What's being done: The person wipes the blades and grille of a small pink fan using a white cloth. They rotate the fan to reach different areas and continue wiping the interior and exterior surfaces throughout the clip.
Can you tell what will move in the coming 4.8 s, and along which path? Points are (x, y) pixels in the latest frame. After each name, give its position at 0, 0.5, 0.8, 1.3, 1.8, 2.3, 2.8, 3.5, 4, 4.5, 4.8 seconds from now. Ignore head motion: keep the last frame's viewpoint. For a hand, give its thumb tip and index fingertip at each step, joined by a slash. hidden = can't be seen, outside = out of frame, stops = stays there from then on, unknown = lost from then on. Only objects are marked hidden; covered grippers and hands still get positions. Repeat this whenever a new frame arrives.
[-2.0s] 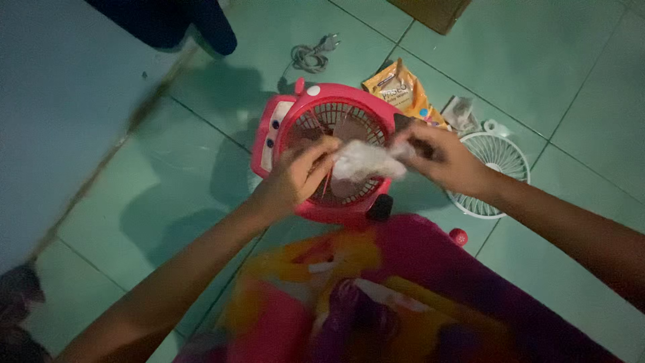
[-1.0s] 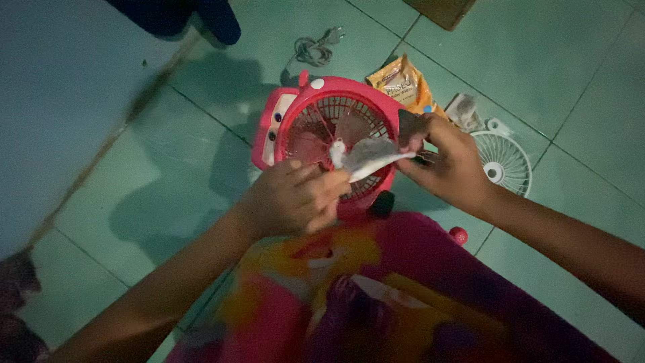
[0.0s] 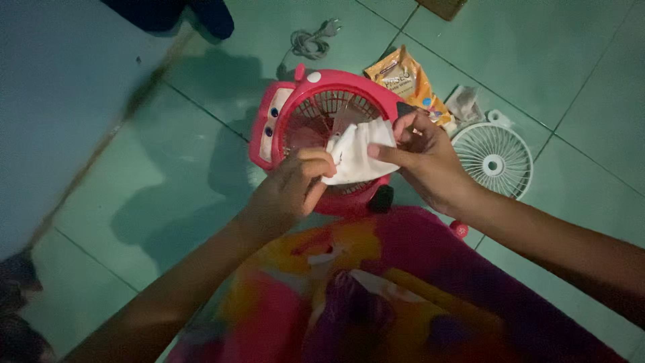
white cloth: (361, 152) (364, 140) (365, 142) (364, 150) (353, 153) (344, 158) (349, 165) (347, 154) (348, 149) (352, 165) (353, 188)
left hand: (325, 179)/(329, 169) (315, 149)/(322, 142) (328, 138)/(331, 142) (332, 144)/(334, 151) (319, 144)/(320, 149) (311, 152)/(310, 153) (320, 159)/(312, 160) (328, 157)/(303, 141) (313, 139)/(319, 147) (346, 173)/(340, 151) (347, 185)/(342, 179)
right hand: (379, 149)/(397, 136) (386, 140)/(402, 127) (383, 145)/(401, 133) (385, 150)/(396, 141) (397, 151)/(394, 147) (390, 162)/(387, 160) (370, 169)/(376, 151) (352, 152)/(362, 141) (348, 176)/(349, 142) (372, 160)/(357, 157) (357, 191)/(357, 185)

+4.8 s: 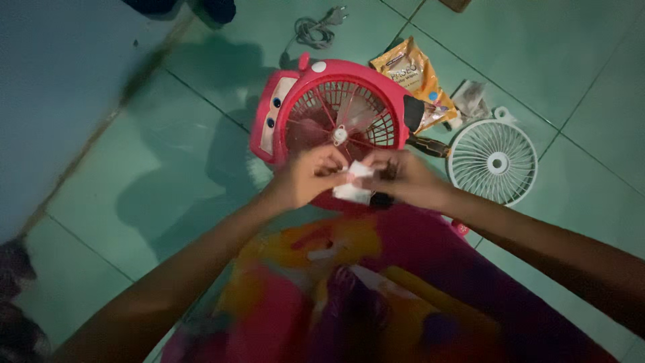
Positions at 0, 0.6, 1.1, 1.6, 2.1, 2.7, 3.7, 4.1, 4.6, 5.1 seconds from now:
white cloth: (355, 183) (387, 192) (408, 151) (401, 97) (361, 160) (358, 157) (364, 151) (372, 150) (368, 145) (372, 140)
left hand: (349, 179)/(344, 173) (341, 172)/(341, 160) (268, 134)/(223, 112) (278, 122)/(277, 123) (283, 124)/(256, 93) (312, 134)/(315, 116) (308, 168)/(306, 134) (312, 170)/(302, 141) (321, 185)/(306, 153) (326, 184)/(307, 163)
right hand: (359, 186)/(359, 179) (395, 192)/(388, 185) (417, 155)/(415, 139) (421, 102)/(413, 91) (377, 171)/(382, 160) (377, 166)/(367, 156) (380, 159)/(374, 145) (389, 164)/(385, 151) (386, 156)/(381, 143) (393, 157)/(383, 144)

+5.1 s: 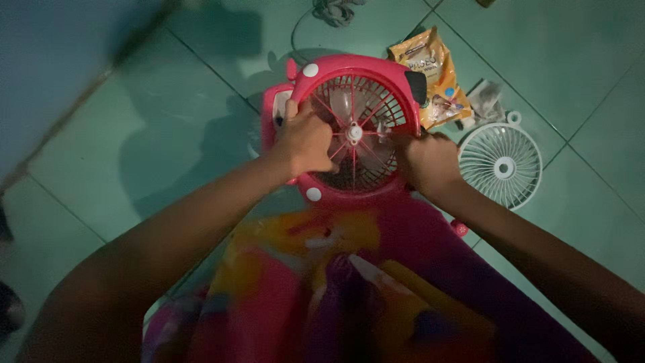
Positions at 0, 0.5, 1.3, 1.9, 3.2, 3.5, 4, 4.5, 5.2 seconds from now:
small pink fan: (349, 131) (346, 133) (347, 133) (345, 132) (336, 133) (336, 126) (336, 126) (353, 141) (343, 107)
white cloth: (384, 132) (387, 133) (381, 143) (381, 143) (460, 78) (405, 51) (405, 95) (452, 74) (427, 104)
left hand: (332, 173)/(313, 149) (341, 178)/(320, 152) (349, 179)/(329, 144) (351, 177)/(335, 137) (263, 127)/(232, 126) (283, 135)/(265, 131) (282, 125)/(281, 134) (310, 135)/(287, 117) (313, 92)/(292, 55)
right hand: (403, 152)/(395, 137) (405, 155)/(410, 155) (402, 161)/(394, 151) (400, 151)/(399, 145) (470, 82)/(461, 89) (413, 67)/(401, 49) (423, 119)/(411, 94) (464, 82)/(458, 90) (435, 109)/(423, 115)

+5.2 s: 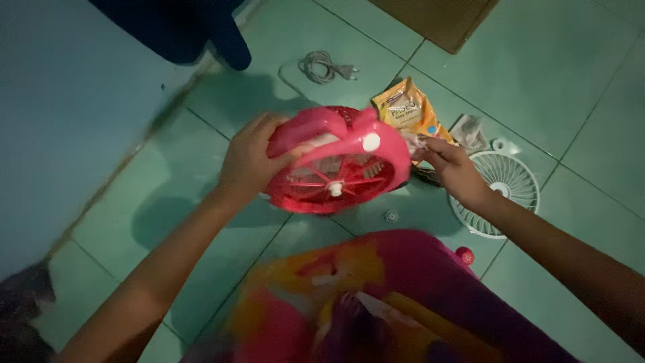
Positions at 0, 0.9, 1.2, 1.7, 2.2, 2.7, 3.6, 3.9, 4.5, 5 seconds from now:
small pink fan: (336, 160) (322, 171) (322, 168) (321, 163) (312, 171) (315, 176) (312, 188) (317, 191) (325, 165) (319, 167)
white cloth: (415, 146) (383, 192) (382, 201) (394, 191) (336, 198) (252, 206) (245, 164) (256, 181) (282, 218) (298, 217)
left hand: (307, 152)/(287, 123) (316, 215)/(323, 196) (325, 219)/(310, 181) (313, 207)/(262, 165) (287, 208)/(250, 164) (289, 226)/(242, 175) (291, 231)/(267, 210) (292, 246)/(250, 210) (318, 222)/(270, 189) (274, 198)/(272, 177)
right hand: (423, 150)/(413, 156) (402, 207)/(386, 188) (404, 213)/(382, 199) (417, 199)/(394, 186) (366, 212)/(350, 197) (281, 213)/(254, 195) (260, 171)/(256, 169) (261, 194)/(260, 187) (298, 222)/(285, 223) (319, 208)/(302, 207)

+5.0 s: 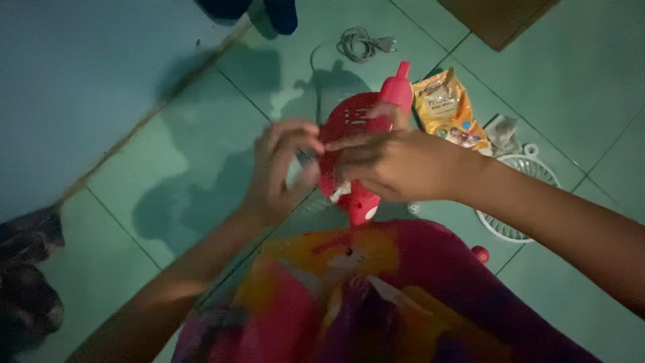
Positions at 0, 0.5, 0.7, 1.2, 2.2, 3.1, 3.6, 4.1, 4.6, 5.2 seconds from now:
small pink fan: (365, 144) (366, 147) (367, 146) (373, 133) (385, 111) (324, 142) (323, 148) (325, 149) (331, 138) (331, 138)
white cloth: (340, 190) (359, 203) (362, 203) (416, 174) (437, 79) (397, 160) (378, 113) (413, 132) (398, 149) (406, 144)
left hand: (319, 168)/(318, 147) (382, 141)/(399, 122) (388, 133)/(400, 121) (381, 156)/(396, 93) (380, 57)/(350, 55) (285, 88)/(275, 114) (283, 96)/(270, 115) (280, 97)/(256, 94) (351, 101)/(384, 135) (389, 150)/(378, 133)
right hand: (363, 184)/(346, 181) (389, 208)/(356, 205) (398, 206)/(362, 208) (442, 187)/(416, 179) (452, 99)/(445, 84) (400, 181)/(394, 171) (400, 137)/(389, 126) (438, 131)/(421, 130) (428, 139)/(414, 137) (423, 143)/(414, 141)

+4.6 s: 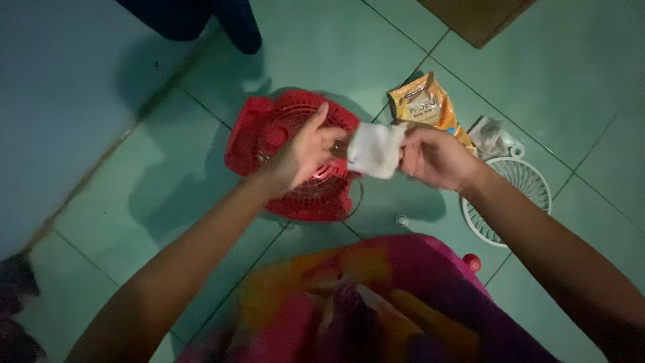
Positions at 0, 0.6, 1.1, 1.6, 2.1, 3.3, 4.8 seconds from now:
white cloth: (375, 150) (385, 143) (387, 145) (380, 141) (377, 111) (370, 144) (373, 164)
left hand: (321, 106)/(360, 137) (368, 151)/(356, 133) (368, 160)/(359, 136) (381, 164)/(376, 136) (304, 129)/(293, 98) (243, 118)/(235, 113) (244, 125)/(231, 115)
right hand: (405, 138)/(390, 137) (401, 142)/(393, 139) (393, 151)/(392, 144) (393, 142)/(382, 142) (383, 118)/(382, 120) (386, 166)/(365, 151) (372, 171)/(364, 169)

